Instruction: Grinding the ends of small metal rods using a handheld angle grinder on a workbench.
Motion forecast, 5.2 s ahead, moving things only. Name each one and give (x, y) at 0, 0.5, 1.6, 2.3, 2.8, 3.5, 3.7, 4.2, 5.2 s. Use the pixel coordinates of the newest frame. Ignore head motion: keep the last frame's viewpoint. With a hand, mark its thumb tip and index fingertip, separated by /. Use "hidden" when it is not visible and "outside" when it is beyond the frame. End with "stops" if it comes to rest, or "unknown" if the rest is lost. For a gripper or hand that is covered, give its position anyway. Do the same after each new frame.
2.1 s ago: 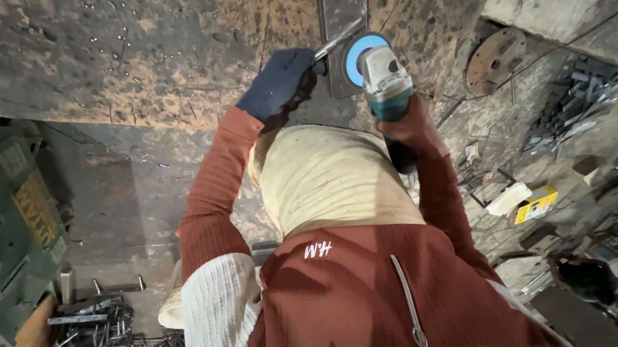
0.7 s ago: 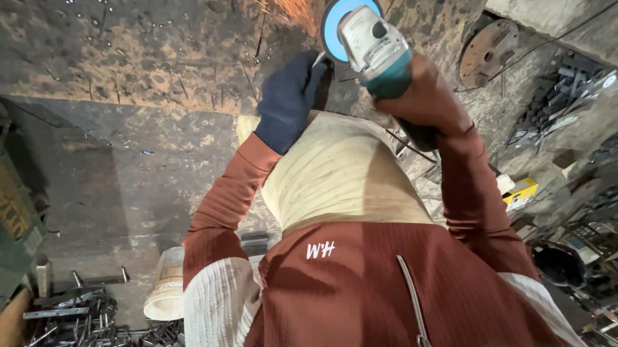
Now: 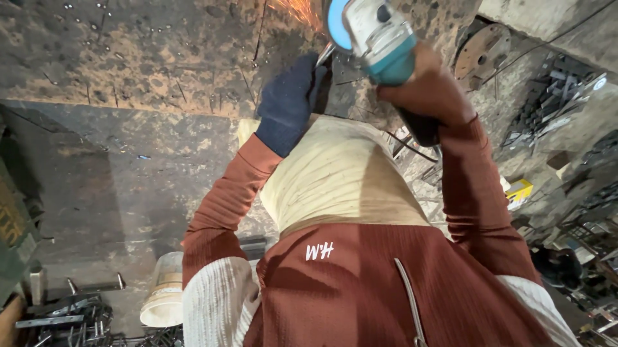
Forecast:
teal angle grinder with blue disc: (384, 44) (374, 53) (420, 52) (381, 101) (394, 81) (401, 48) (404, 52) (411, 56) (405, 58)
small steel rod: (326, 52) (322, 63) (334, 38) (335, 68) (355, 41) outside outside (267, 4) (314, 35)
left hand: (323, 70)/(319, 57) (324, 68)/(321, 72) (311, 59)/(309, 46) (333, 77)/(333, 72) (327, 55)/(336, 71) outside outside outside (313, 15)/outside
right hand: (379, 95)/(399, 49) (371, 103)/(374, 65) (404, 96)/(410, 72) (377, 135)/(381, 100) (386, 114)/(398, 95) (387, 86)/(406, 62) (388, 91)/(407, 66) (391, 96)/(394, 79) (387, 99)/(397, 77)

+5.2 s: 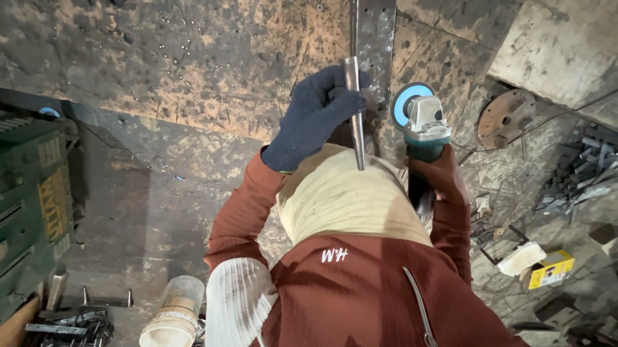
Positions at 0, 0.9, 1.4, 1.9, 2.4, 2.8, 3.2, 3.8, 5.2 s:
teal angle grinder with blue disc: (427, 129) (427, 132) (426, 134) (424, 135) (414, 128) (410, 110) (406, 104) (411, 95) (429, 119)
small steel rod: (355, 112) (354, 74) (355, 75) (346, 92) (354, 98) (355, 99) (357, 101) (363, 98) (360, 88)
left hand: (357, 98)/(363, 82) (349, 80)/(360, 67) (347, 75)/(361, 69) (344, 99)/(353, 77) (351, 106)/(350, 98) (352, 108)/(352, 100) (358, 111)/(354, 103) (353, 111)/(354, 97) (358, 94)/(352, 87)
right hand: (409, 161)/(419, 144) (409, 165)/(416, 150) (407, 166)/(412, 150) (407, 165)/(417, 145) (401, 157)/(410, 141) (404, 145)/(420, 118) (400, 139)/(408, 108) (404, 131)/(423, 102) (411, 153)/(426, 129)

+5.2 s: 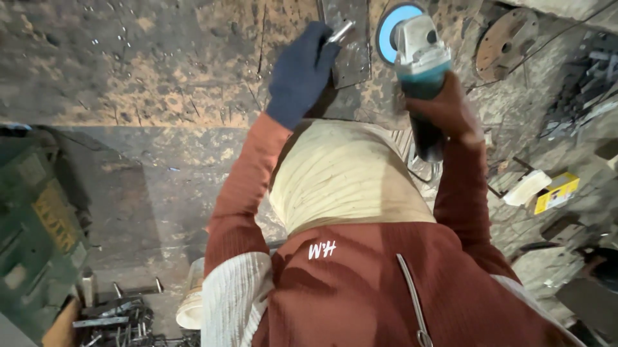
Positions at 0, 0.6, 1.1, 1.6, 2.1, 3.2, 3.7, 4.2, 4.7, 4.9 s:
teal angle grinder with blue disc: (422, 62) (427, 70) (414, 65) (413, 50) (400, 48) (408, 44) (395, 48) (428, 50) (412, 41) (412, 37)
small steel rod: (336, 37) (296, 52) (342, 46) (345, 52) (342, 56) (342, 49) (338, 52) (342, 40) stops
left hand: (335, 46)/(326, 37) (266, 65)/(265, 62) (317, 61)/(321, 46) (327, 71)/(326, 47) (330, 77)/(328, 46) (322, 64)/(323, 79) (322, 58)/(321, 82) (320, 61)/(324, 70) (315, 54)/(320, 69) (319, 59)/(324, 51)
right hand: (405, 106)/(420, 74) (409, 110)/(431, 81) (402, 108)/(423, 81) (403, 96)/(423, 66) (398, 93)/(402, 67) (403, 88)/(422, 60) (391, 93)/(400, 59) (412, 91)/(430, 62) (405, 85)/(424, 51) (405, 84)/(427, 47)

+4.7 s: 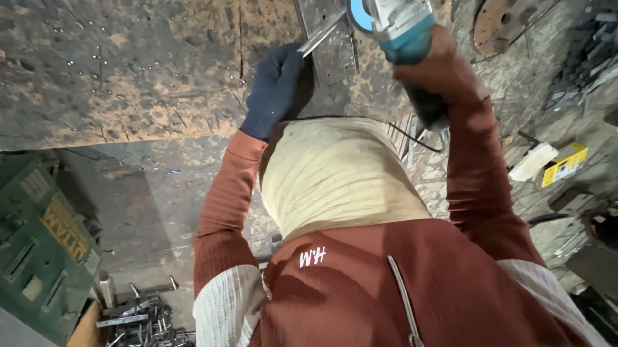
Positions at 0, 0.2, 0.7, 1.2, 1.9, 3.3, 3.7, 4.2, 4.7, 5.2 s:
teal angle grinder with blue disc: (403, 26) (402, 21) (400, 19) (399, 22) (413, 29) (377, 18) (399, 11) (389, 15) (415, 5) (388, 14)
small steel rod: (321, 36) (323, 38) (328, 41) (331, 42) (323, 28) (319, 35) (327, 30) (322, 35) (325, 21) (318, 27)
left hand: (300, 52)/(308, 66) (303, 57)/(309, 48) (312, 62)/(310, 41) (319, 66)/(313, 36) (305, 54)/(309, 43) (308, 49)/(311, 37) (309, 51)/(311, 40) (312, 54)/(310, 37) (299, 42)/(311, 59) (303, 44)/(310, 65)
right hand: (399, 74)/(417, 35) (399, 72)/(419, 31) (396, 65)/(411, 29) (398, 72)/(416, 33) (405, 79)/(427, 43) (379, 64)/(388, 17) (395, 56)/(399, 20) (391, 66)/(413, 17) (409, 53)/(424, 1) (392, 62)/(411, 16)

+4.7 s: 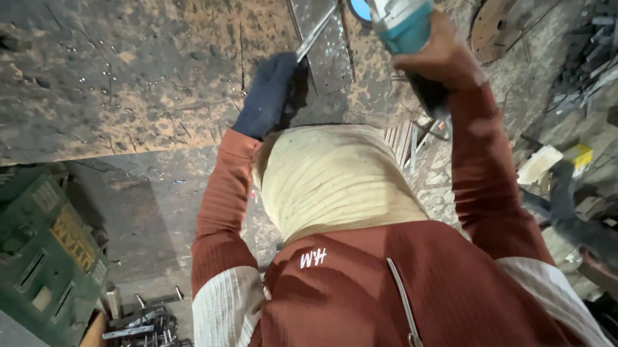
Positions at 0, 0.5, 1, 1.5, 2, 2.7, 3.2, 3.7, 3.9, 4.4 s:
teal angle grinder with blue disc: (401, 17) (376, 26) (399, 21) (373, 27) (398, 37) (367, 78) (368, 75) (371, 71) (372, 71) (377, 88)
small steel rod: (315, 35) (309, 41) (309, 37) (302, 41) (306, 34) (302, 54) (302, 46) (302, 44) (311, 28) (307, 58)
left hand: (290, 55)/(303, 70) (295, 57)/(303, 76) (280, 47)/(299, 78) (282, 45)/(295, 73) (291, 57)/(290, 45) (295, 66)/(292, 48) (292, 58)/(294, 51) (282, 34)/(296, 62) (282, 38)/(292, 56) (297, 76)/(293, 62)
right hand: (397, 62)/(409, 13) (382, 72)/(399, 27) (393, 67)/(403, 17) (378, 72)/(400, 25) (392, 75)/(407, 42) (365, 115)/(366, 82) (365, 114)/(371, 76) (366, 110)/(377, 76) (370, 109)/(384, 77) (376, 126)/(376, 91)

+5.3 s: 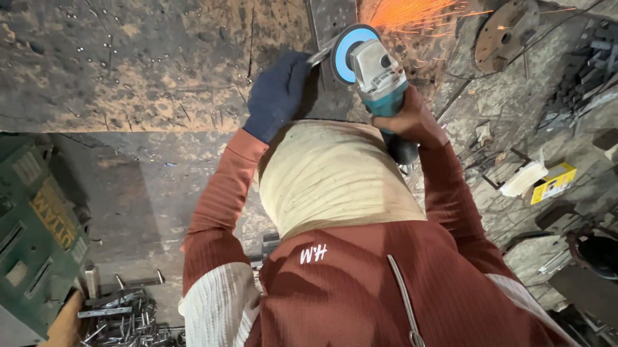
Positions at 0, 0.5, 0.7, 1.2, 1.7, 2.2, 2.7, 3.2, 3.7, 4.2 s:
teal angle grinder with blue disc: (380, 82) (380, 76) (380, 78) (382, 76) (379, 65) (406, 75) (410, 70) (408, 58) (403, 63) (417, 69)
small steel rod: (323, 53) (317, 40) (318, 34) (316, 34) (309, 38) (307, 31) (270, 21) outside outside outside
left hand: (304, 64)/(309, 58) (289, 43)/(306, 61) (293, 34)/(307, 65) (304, 53)/(297, 37) (302, 52)/(300, 47) (276, 59)/(286, 50) (246, 39)/(289, 76) outside outside outside
right hand: (375, 119)/(379, 85) (377, 114)/(392, 82) (373, 118)/(380, 86) (374, 114)/(378, 79) (371, 104)/(375, 76) (391, 115)/(398, 88) (393, 111)/(394, 92) (392, 98)/(395, 75) (389, 102)/(394, 85) (400, 107)/(402, 86)

